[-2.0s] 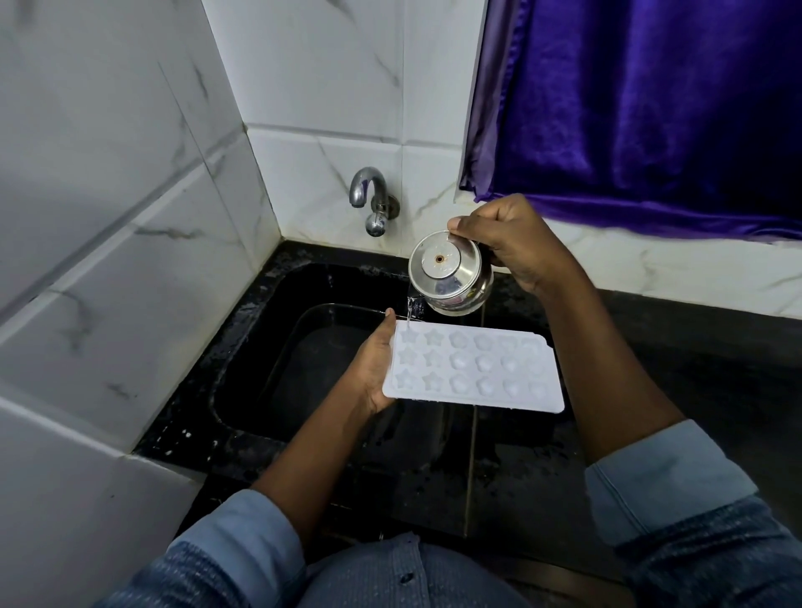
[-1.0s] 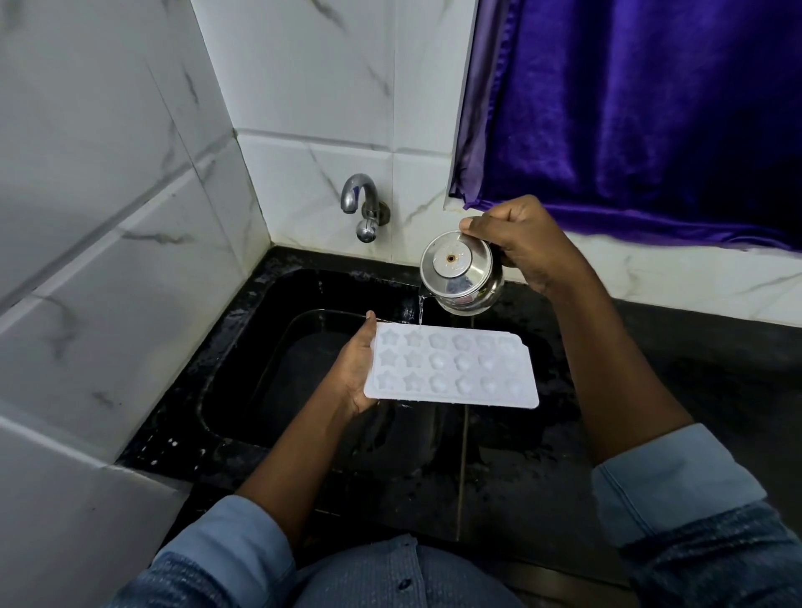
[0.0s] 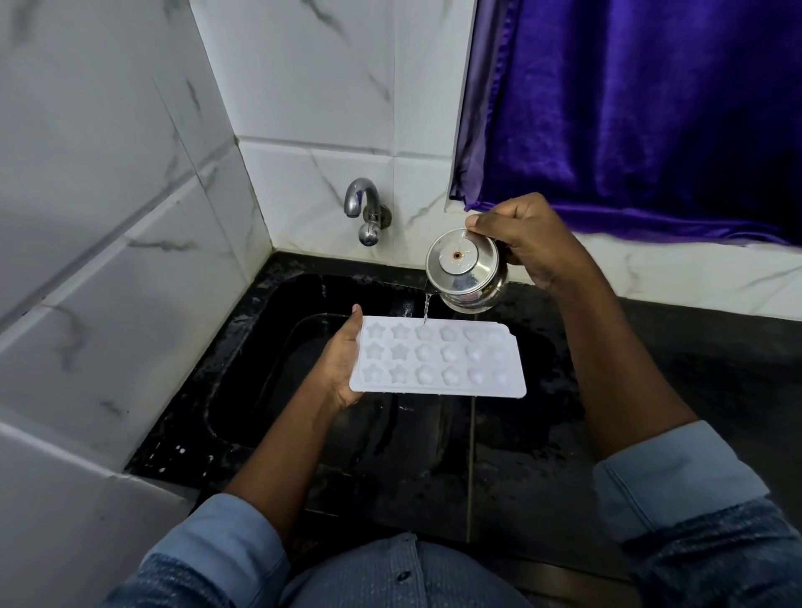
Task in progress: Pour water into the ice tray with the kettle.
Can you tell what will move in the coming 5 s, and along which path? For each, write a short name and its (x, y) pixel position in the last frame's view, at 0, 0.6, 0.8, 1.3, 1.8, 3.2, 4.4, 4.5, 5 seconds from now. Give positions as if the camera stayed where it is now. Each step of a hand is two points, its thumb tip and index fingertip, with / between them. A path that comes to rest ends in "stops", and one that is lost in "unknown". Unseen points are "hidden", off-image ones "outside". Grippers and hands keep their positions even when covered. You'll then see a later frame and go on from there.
white plastic ice tray: (437, 356) (433, 356) (432, 356) (426, 351) (427, 352) (405, 354) (394, 357) stops
small steel kettle: (466, 270) (467, 272) (470, 273) (485, 271) (489, 272) (496, 277) (505, 285) (506, 286) (512, 298)
left hand: (360, 307)/(404, 328) (355, 309)/(400, 328) (353, 309)/(398, 329) (347, 305)/(392, 323) (347, 305)/(392, 323) (326, 310)/(371, 324) (316, 309)/(361, 323) stops
right hand: (465, 223)/(478, 245) (468, 226)/(479, 250) (470, 224)/(479, 250) (486, 223)/(495, 248) (489, 224)/(503, 252) (496, 231)/(515, 258) (505, 241)/(527, 270) (506, 240)/(528, 269) (510, 255)/(528, 282)

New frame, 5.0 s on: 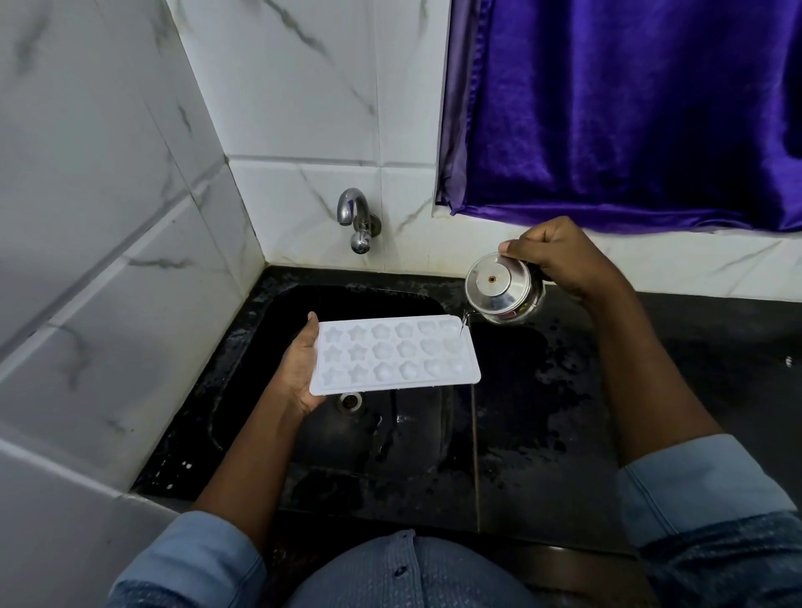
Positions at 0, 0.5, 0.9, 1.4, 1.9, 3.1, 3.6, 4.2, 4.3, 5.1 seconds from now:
white plastic ice tray: (395, 353) (396, 353) (398, 357) (407, 363) (405, 366) (406, 365) (411, 367) stops
small steel kettle: (504, 288) (503, 297) (505, 298) (489, 300) (492, 302) (464, 310) (460, 309) (440, 310) (439, 311) (426, 304)
left hand: (317, 314)/(360, 325) (317, 316)/(361, 326) (319, 319)/(363, 329) (328, 321)/(370, 335) (320, 325)/(367, 340) (324, 327)/(369, 342) (328, 326)/(375, 342) (335, 327)/(382, 346) stops
right hand: (499, 249)/(517, 272) (497, 258)/(520, 282) (499, 259)/(520, 283) (483, 258)/(497, 280) (486, 260)/(513, 283) (458, 272)/(499, 293) (454, 270)/(496, 292) (431, 271)/(470, 293) (430, 271)/(467, 293) (417, 266)/(457, 286)

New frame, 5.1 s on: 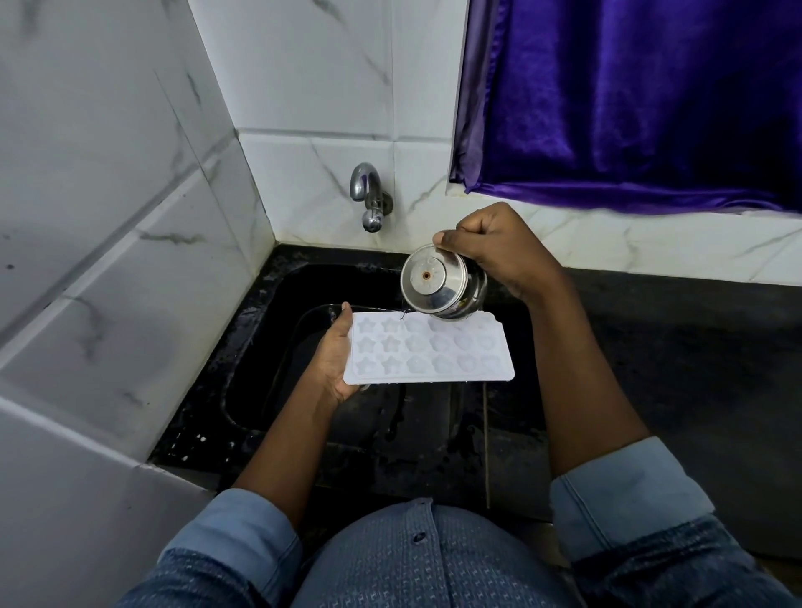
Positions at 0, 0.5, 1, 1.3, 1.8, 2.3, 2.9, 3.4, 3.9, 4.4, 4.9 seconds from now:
white plastic ice tray: (429, 347) (430, 348) (439, 349) (446, 352) (443, 352) (438, 350) (430, 348) (425, 355) (447, 366) (454, 371) (464, 370)
small steel kettle: (442, 281) (435, 283) (438, 285) (428, 286) (419, 289) (435, 288) (516, 312) (573, 331) (558, 313) (537, 293) (526, 294)
left hand: (352, 304)/(400, 325) (352, 305)/(399, 324) (359, 306)/(405, 324) (369, 305)/(418, 320) (372, 301)/(416, 312) (359, 304)/(404, 325) (355, 303)/(401, 323) (356, 307)/(401, 328) (378, 316)/(422, 336) (388, 323)/(432, 345) (400, 320)/(436, 345)
right hand: (434, 241)/(475, 262) (425, 241)/(470, 262) (428, 243)/(469, 265) (416, 244)/(463, 263) (407, 248)/(456, 265) (427, 249)/(471, 267) (526, 270)/(535, 297) (601, 312)/(604, 324) (597, 296)/(601, 316) (568, 281)/(570, 292) (552, 285)/(557, 293)

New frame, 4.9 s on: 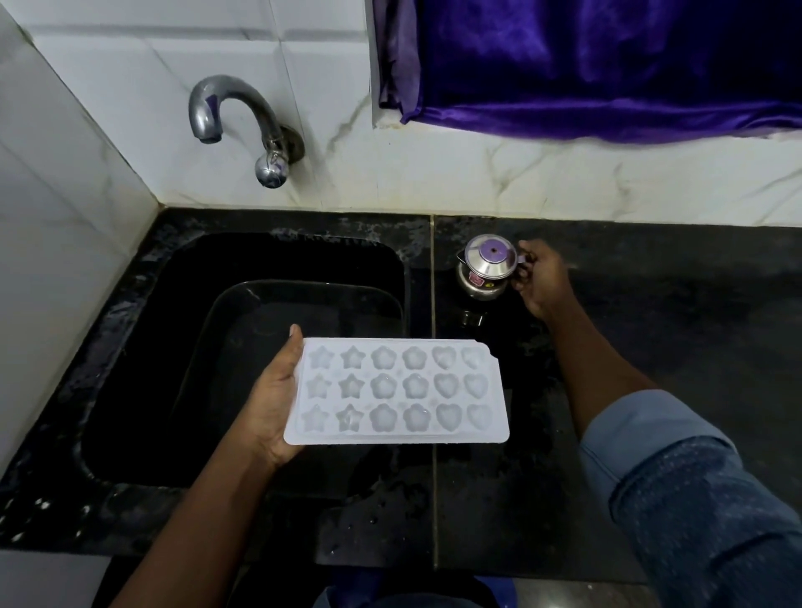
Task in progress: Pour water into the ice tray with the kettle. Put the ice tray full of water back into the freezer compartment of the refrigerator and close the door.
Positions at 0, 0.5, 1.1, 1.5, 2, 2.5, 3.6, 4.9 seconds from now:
white plastic ice tray: (397, 389) (398, 387) (397, 382) (346, 400) (239, 413) (83, 544) hidden hidden
left hand: (299, 327)/(359, 352) (296, 325)/(362, 351) (287, 318)/(358, 343) (224, 339)/(301, 362) (72, 383)/(190, 380) outside unknown
right hand: (520, 249)/(526, 261) (534, 246)/(534, 256) (523, 321)/(470, 328) (466, 327)/(425, 340) (336, 306)/(319, 324) (155, 340)/(146, 396) unknown

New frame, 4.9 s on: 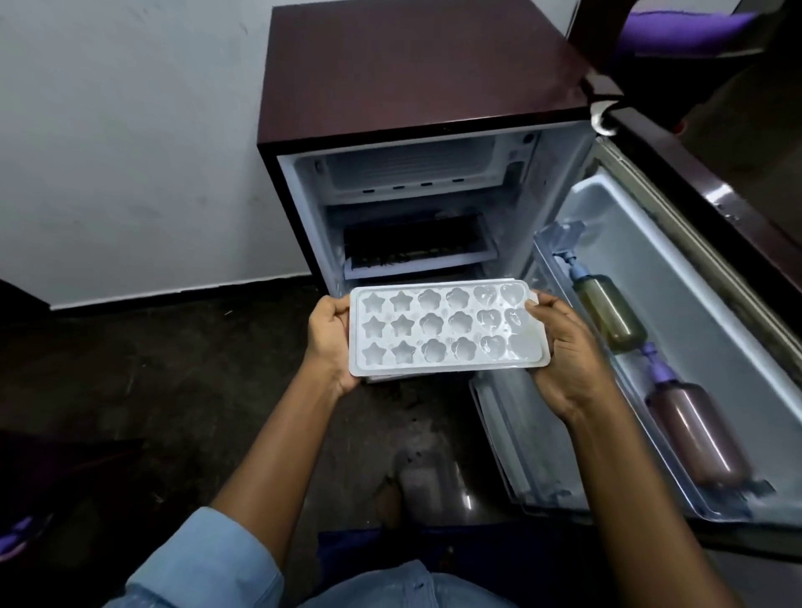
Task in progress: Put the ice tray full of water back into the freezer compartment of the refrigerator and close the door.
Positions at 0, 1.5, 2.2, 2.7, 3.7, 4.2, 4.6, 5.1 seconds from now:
white plastic ice tray: (447, 327) (419, 205) (413, 176) (414, 169) (411, 156) hidden hidden hidden
left hand: (348, 304)/(390, 303) (360, 214)/(362, 201) (357, 191)/(357, 169) (391, 188)/(376, 161) (410, 219)/(387, 170) (421, 268)/(417, 216) (517, 272)/(541, 212) (701, 331)/(782, 260)
right hand: (523, 307)/(519, 297) (474, 189)/(468, 182) (464, 165)/(465, 176) (448, 176)/(461, 154) (419, 197)/(443, 166) (437, 244)/(466, 217) (530, 287)/(593, 237) (733, 375)/outside

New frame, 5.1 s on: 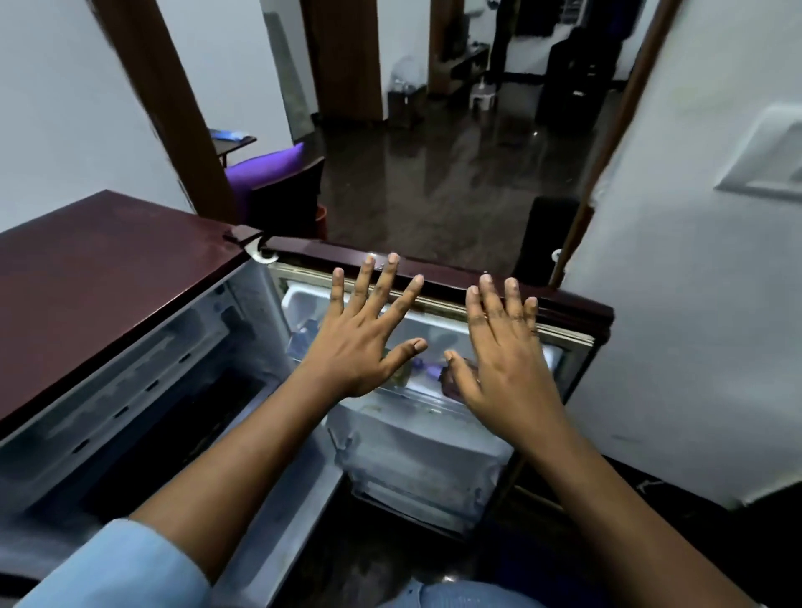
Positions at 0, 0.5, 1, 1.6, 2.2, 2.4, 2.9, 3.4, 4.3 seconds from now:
maroon refrigerator door: (426, 389) (442, 389) (445, 414) (389, 465) (221, 516) (200, 504) (166, 476) (171, 463) (182, 440)
left hand: (420, 339)/(413, 276) (451, 314)/(446, 264) (435, 330)/(429, 289) (355, 348)/(371, 325) (230, 399)/(254, 364) (143, 377)/(166, 334) outside outside outside
right hand: (451, 351)/(475, 290) (499, 322)/(523, 274) (493, 373)/(510, 310) (406, 511)/(419, 398) outside/(161, 525) outside/(94, 532) outside/(39, 539) (151, 528)/(147, 580) (56, 550)/outside

